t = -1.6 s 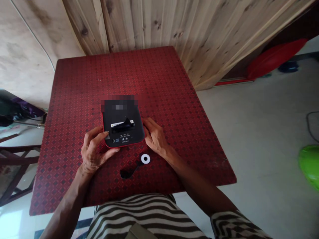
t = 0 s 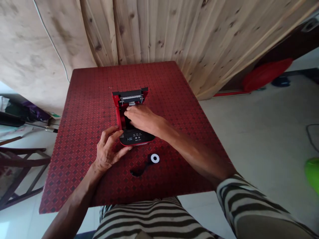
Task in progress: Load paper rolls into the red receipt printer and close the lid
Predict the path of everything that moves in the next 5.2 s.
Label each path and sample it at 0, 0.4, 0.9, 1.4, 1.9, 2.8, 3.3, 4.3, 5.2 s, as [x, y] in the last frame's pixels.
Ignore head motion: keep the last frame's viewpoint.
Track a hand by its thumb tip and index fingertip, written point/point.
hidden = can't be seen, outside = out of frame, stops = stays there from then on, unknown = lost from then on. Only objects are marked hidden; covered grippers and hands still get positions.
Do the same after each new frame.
black paper roll with white end: [132, 119] [133, 119] [177, 101] [169, 109] stops
black paper roll with white end: [154, 159] [154, 159] [154, 159] [154, 159] [154, 158] [135, 124] [134, 125] hidden hidden
left hand: [129, 145]/[122, 132] [130, 146]/[123, 132] [130, 145]/[123, 131] [131, 146]/[124, 130] [132, 148]/[124, 131] [132, 148]/[124, 131] [130, 149]/[121, 128] [128, 139]/[134, 125] [127, 148]/[123, 134]
right hand: [131, 116]/[128, 118] [134, 119]/[131, 118] [180, 105]/[182, 97] [170, 116]/[174, 103] [152, 162]/[148, 156] [137, 118]/[135, 122] [138, 137]/[134, 132] [140, 139]/[136, 140] [155, 125]/[147, 125]

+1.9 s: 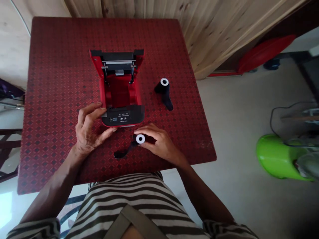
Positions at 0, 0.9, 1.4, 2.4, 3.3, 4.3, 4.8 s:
red receipt printer with black lid: [121, 93] [122, 93] [120, 94] [121, 99] [121, 101] [121, 99] [121, 95]
black paper roll with white end: [140, 139] [121, 102] [117, 102] hidden hidden [120, 98] [119, 97]
left hand: [117, 129]/[106, 110] [117, 129]/[106, 110] [112, 131]/[101, 106] [108, 119]/[117, 102] [111, 129]/[104, 114] [113, 126]/[106, 113] [115, 128]/[105, 111]
right hand: [138, 142]/[134, 137] [123, 95]/[121, 99] [122, 117]/[117, 112] [125, 120]/[119, 121] [144, 103]/[135, 104] [144, 102]/[135, 103] [119, 92]/[115, 96]

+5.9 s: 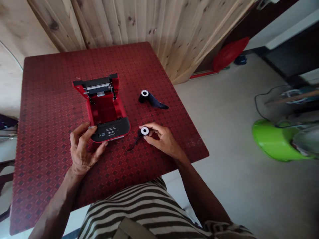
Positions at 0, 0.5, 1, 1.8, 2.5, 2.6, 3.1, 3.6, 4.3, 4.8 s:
red receipt printer with black lid: [105, 112] [106, 112] [108, 112] [111, 112] [104, 113] [105, 114] [109, 116] stops
black paper roll with white end: [144, 96] [145, 96] [143, 100] [110, 118] [105, 120] [105, 120] hidden hidden hidden hidden
left hand: [107, 141]/[96, 127] [107, 141]/[97, 127] [108, 143]/[97, 128] [108, 144]/[98, 129] [85, 94]/[71, 68] [87, 93]/[85, 74] [101, 142]/[106, 118] [111, 149]/[106, 119] [105, 143]/[94, 128] [105, 143]/[93, 129]
right hand: [145, 140]/[140, 131] [150, 99]/[141, 89] [140, 110]/[131, 100] [113, 113]/[108, 117] [115, 126]/[112, 135] [115, 128]/[111, 135] [120, 133]/[111, 138] [123, 128]/[119, 119] [133, 106]/[129, 110] [132, 108]/[128, 112]

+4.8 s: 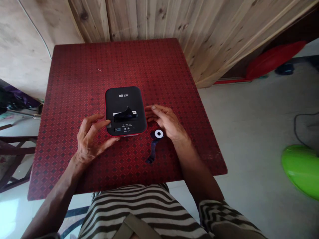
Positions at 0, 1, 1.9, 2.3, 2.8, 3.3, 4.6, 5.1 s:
red receipt printer with black lid: [126, 112] [128, 106] [122, 106] [123, 106] [122, 104] [125, 105] [126, 105] [122, 107]
black paper roll with white end: hidden [122, 110] [156, 92] [175, 103] [172, 104] stops
black paper roll with white end: [158, 134] [158, 134] [158, 134] [158, 134] [158, 134] [147, 116] [122, 117] [123, 113]
left hand: [118, 137]/[109, 121] [119, 138]/[111, 121] [119, 137]/[110, 121] [118, 136]/[110, 119] [119, 136]/[111, 119] [119, 137]/[111, 120] [118, 140]/[110, 121] [111, 74]/[105, 53]
right hand: [151, 106]/[145, 110] [125, 106]/[119, 106] [149, 104]/[145, 87] [168, 106]/[173, 100] [161, 139]/[156, 126] [145, 127]/[144, 118] [134, 121]/[115, 113] [126, 124]/[124, 126]

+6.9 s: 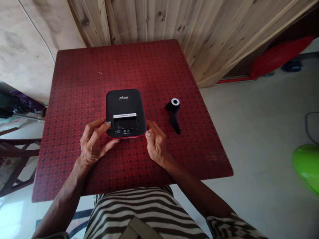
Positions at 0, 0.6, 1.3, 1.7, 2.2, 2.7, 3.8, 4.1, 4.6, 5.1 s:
red receipt printer with black lid: [126, 114] [124, 110] [125, 108] [124, 107] [123, 107] [123, 108] [125, 106] [125, 106] [123, 106] [125, 112]
black paper roll with white end: [173, 104] [173, 104] [173, 104] [173, 104] [173, 104] [173, 104] [123, 112] [124, 113] [122, 113] [124, 114]
black paper roll with white end: hidden [125, 111] [124, 111] [123, 111] [161, 132] [158, 134] stops
left hand: [117, 138]/[111, 124] [118, 139]/[110, 125] [120, 139]/[110, 124] [120, 138]/[110, 124] [119, 138]/[110, 124] [119, 138]/[110, 124] [121, 140]/[110, 124] [121, 140]/[110, 124] [110, 136]/[105, 114] [105, 102]/[110, 82]
right hand: [148, 132]/[139, 121] [148, 132]/[138, 120] [124, 105]/[121, 110] [128, 110]/[121, 109] [158, 137]/[156, 129] [197, 111]/[196, 102] [130, 109]/[120, 110] [125, 107]/[121, 112] [127, 127]/[117, 120] [130, 128]/[124, 131]

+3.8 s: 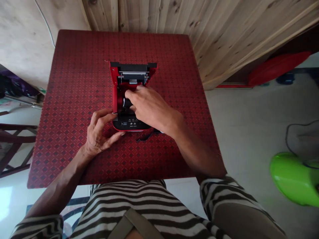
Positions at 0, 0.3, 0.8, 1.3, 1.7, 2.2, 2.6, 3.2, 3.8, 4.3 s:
red receipt printer with black lid: [132, 98] [132, 98] [131, 97] [132, 103] [132, 104] [133, 104] [132, 106] [133, 105] [133, 98] [132, 98]
left hand: [124, 132]/[115, 115] [124, 133]/[116, 115] [117, 127]/[112, 104] [115, 89]/[121, 68] [116, 119]/[129, 105] [126, 138]/[128, 107] [123, 135]/[117, 114] [121, 131]/[117, 115] [122, 131]/[118, 115] [128, 133]/[120, 109]
right hand: [136, 102]/[125, 102] [130, 100]/[125, 104] [133, 119]/[124, 111] [137, 120]/[130, 123] [136, 122]/[129, 124] [132, 126]/[126, 122] [176, 98]/[168, 103] [160, 104]/[158, 107] [155, 99]/[151, 100] [130, 99]/[126, 103]

